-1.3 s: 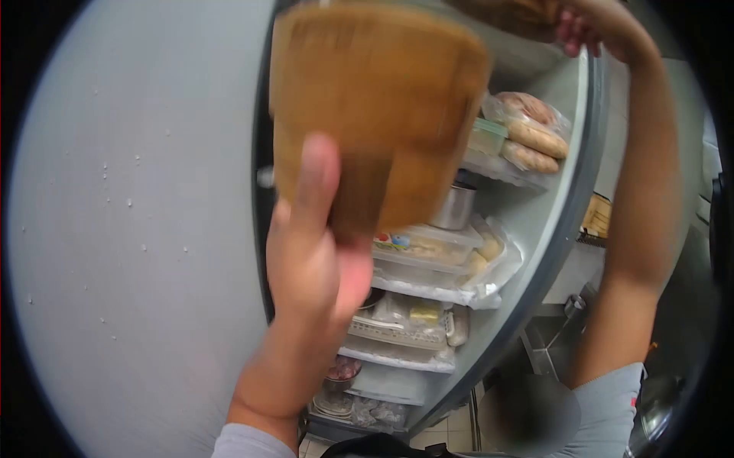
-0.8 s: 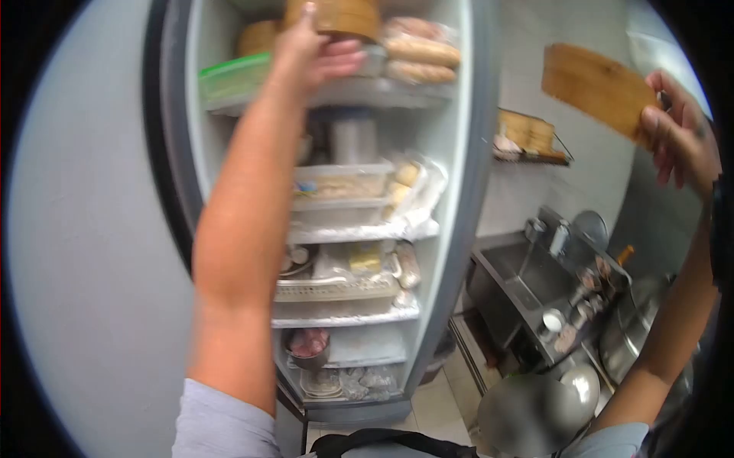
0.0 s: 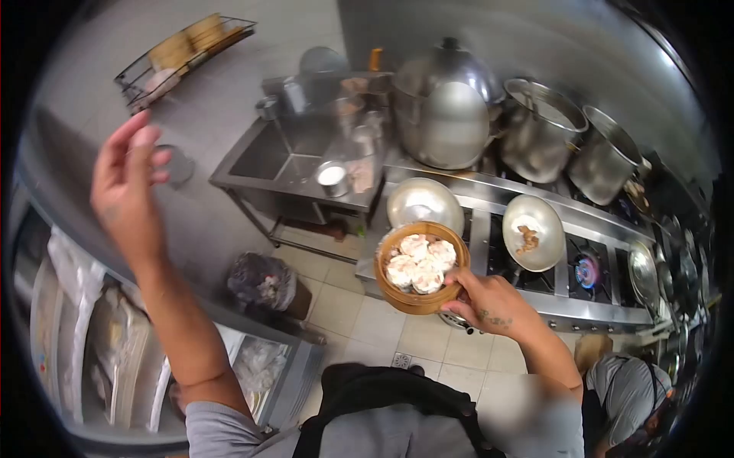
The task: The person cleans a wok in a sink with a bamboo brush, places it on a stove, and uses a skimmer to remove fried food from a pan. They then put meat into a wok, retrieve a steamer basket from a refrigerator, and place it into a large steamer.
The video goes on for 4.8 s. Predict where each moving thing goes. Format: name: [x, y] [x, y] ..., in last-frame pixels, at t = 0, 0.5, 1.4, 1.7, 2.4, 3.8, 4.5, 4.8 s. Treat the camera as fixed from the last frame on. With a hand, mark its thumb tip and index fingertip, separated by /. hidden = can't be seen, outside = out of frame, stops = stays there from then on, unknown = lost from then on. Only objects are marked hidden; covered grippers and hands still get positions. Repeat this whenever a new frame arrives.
bamboo steamer basket with dumplings: [421, 267] [496, 248] [458, 77] hidden hidden hidden hidden hidden
domed steel steamer lid: [447, 82] [447, 82] [413, 37] [421, 42] [449, 79] [449, 79] hidden hidden
left hand: [141, 127]/[144, 115] [439, 29]/[434, 26] [392, 4]/[389, 13] [399, 7]/[393, 15] [501, 37]/[494, 35] [468, 362]/[462, 358] [568, 404]/[570, 397] outside
right hand: [448, 306]/[454, 276] [499, 283]/[506, 266] [468, 83]/[471, 79] [462, 87]/[462, 83] [420, 446]/[427, 455] outside [365, 437]/[360, 437] [338, 392]/[331, 391]

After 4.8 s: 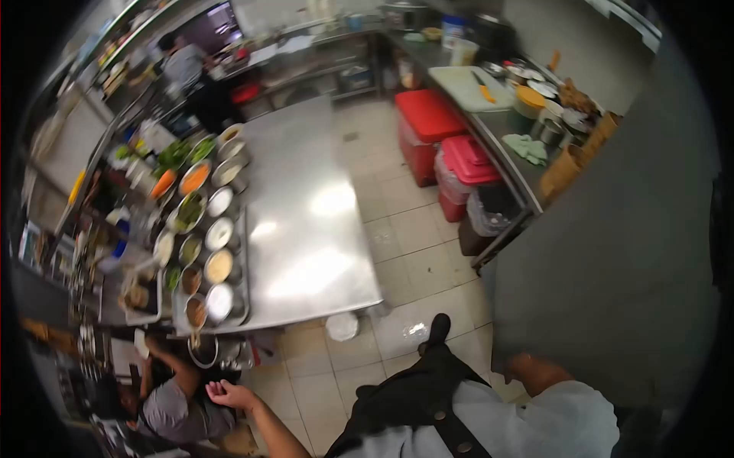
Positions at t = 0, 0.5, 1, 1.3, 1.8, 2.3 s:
left hand: [219, 379]/[208, 382] [325, 198]/[311, 192] [352, 117]/[348, 114] [365, 73]/[363, 71] [406, 61]/[404, 58] [461, 60]/[459, 54]
right hand: [509, 379]/[512, 372] [546, 358]/[549, 351] [501, 130]/[507, 125] [504, 101]/[517, 97] [521, 132]/[535, 135] [525, 127]/[537, 134]

